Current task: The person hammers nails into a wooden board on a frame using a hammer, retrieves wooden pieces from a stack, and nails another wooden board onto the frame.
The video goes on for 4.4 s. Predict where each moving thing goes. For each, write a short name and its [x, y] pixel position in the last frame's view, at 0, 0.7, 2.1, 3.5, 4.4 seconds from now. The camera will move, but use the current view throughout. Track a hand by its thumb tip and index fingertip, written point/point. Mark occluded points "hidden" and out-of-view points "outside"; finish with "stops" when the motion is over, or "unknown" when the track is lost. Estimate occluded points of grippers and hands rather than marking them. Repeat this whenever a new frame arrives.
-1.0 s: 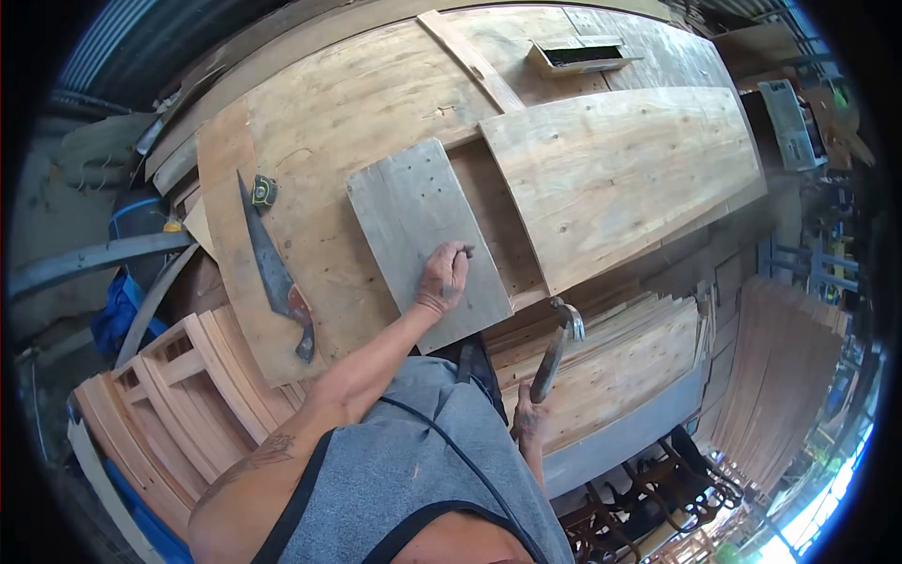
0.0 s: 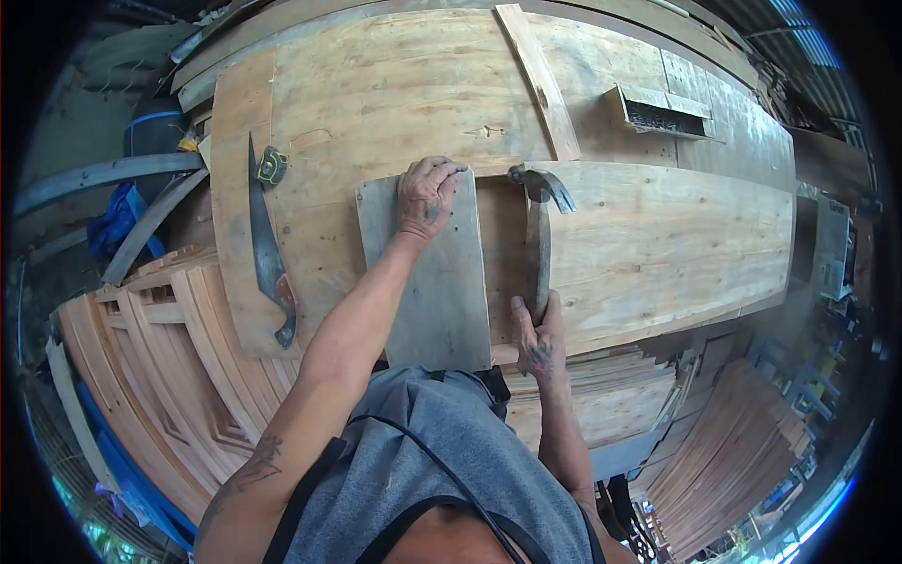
claw hammer: [540, 233] [515, 200] [544, 142] [562, 149] [549, 148]
left hand: [459, 176]/[459, 169] [454, 175]/[454, 159] [403, 184]/[400, 163] [354, 326]/[353, 311] [342, 321]/[346, 317]
right hand: [517, 300]/[527, 302] [505, 260]/[522, 268] [518, 233]/[525, 249] [529, 231]/[536, 245] [494, 235]/[504, 247]

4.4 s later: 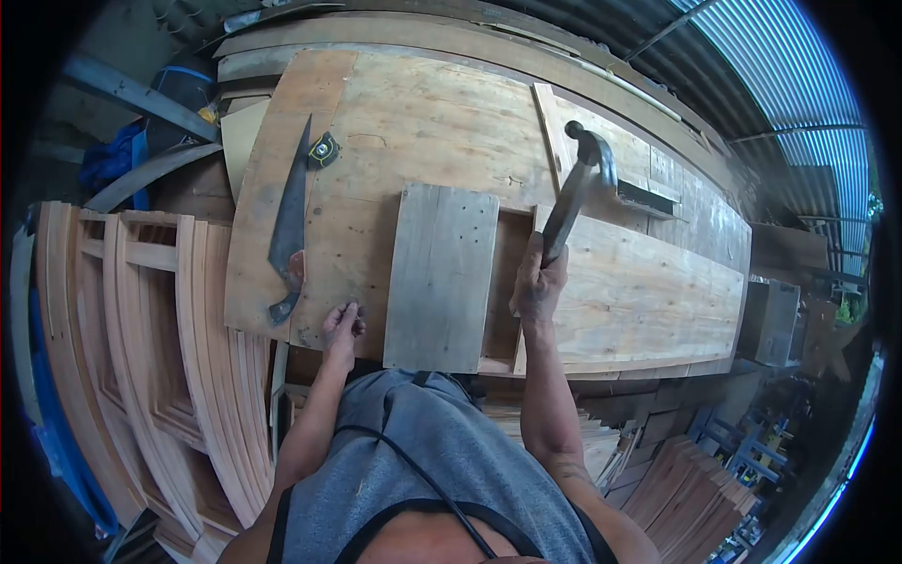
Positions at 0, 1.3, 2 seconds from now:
claw hammer: [574, 192] [436, 308] [416, 313]
small metal nail: [352, 309] [394, 274] [397, 277]
left hand: [352, 306]/[355, 304] [388, 280]/[393, 274] [403, 317]/[369, 261]
right hand: [524, 244]/[525, 258] [422, 362]/[428, 377] [409, 354]/[426, 364]

